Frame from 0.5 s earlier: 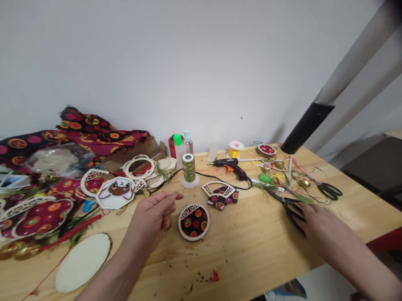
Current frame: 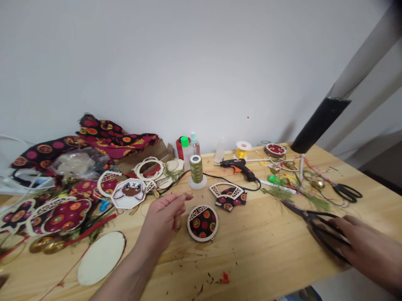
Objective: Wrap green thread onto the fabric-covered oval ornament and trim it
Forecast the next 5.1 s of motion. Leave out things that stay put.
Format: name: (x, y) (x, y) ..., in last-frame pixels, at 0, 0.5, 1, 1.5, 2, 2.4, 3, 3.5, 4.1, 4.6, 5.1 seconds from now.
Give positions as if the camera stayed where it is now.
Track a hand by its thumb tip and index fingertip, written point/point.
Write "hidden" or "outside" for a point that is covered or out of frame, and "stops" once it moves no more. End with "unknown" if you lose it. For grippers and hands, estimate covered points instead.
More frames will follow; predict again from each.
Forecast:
large black scissors: (315, 224) (330, 217) (230, 213) (225, 213) (221, 213) (221, 213) (220, 213) (260, 233) (292, 222) stops
left hand: (188, 193)/(190, 196) (186, 192)/(190, 196) (186, 192)/(189, 196) (194, 198)/(194, 203) (193, 198)/(195, 202) (193, 196)/(194, 203) (191, 196)/(193, 201) (177, 187)/(179, 190) stops
right hand: (336, 234)/(329, 232) (302, 231)/(277, 190) (218, 220)/(232, 227) unknown

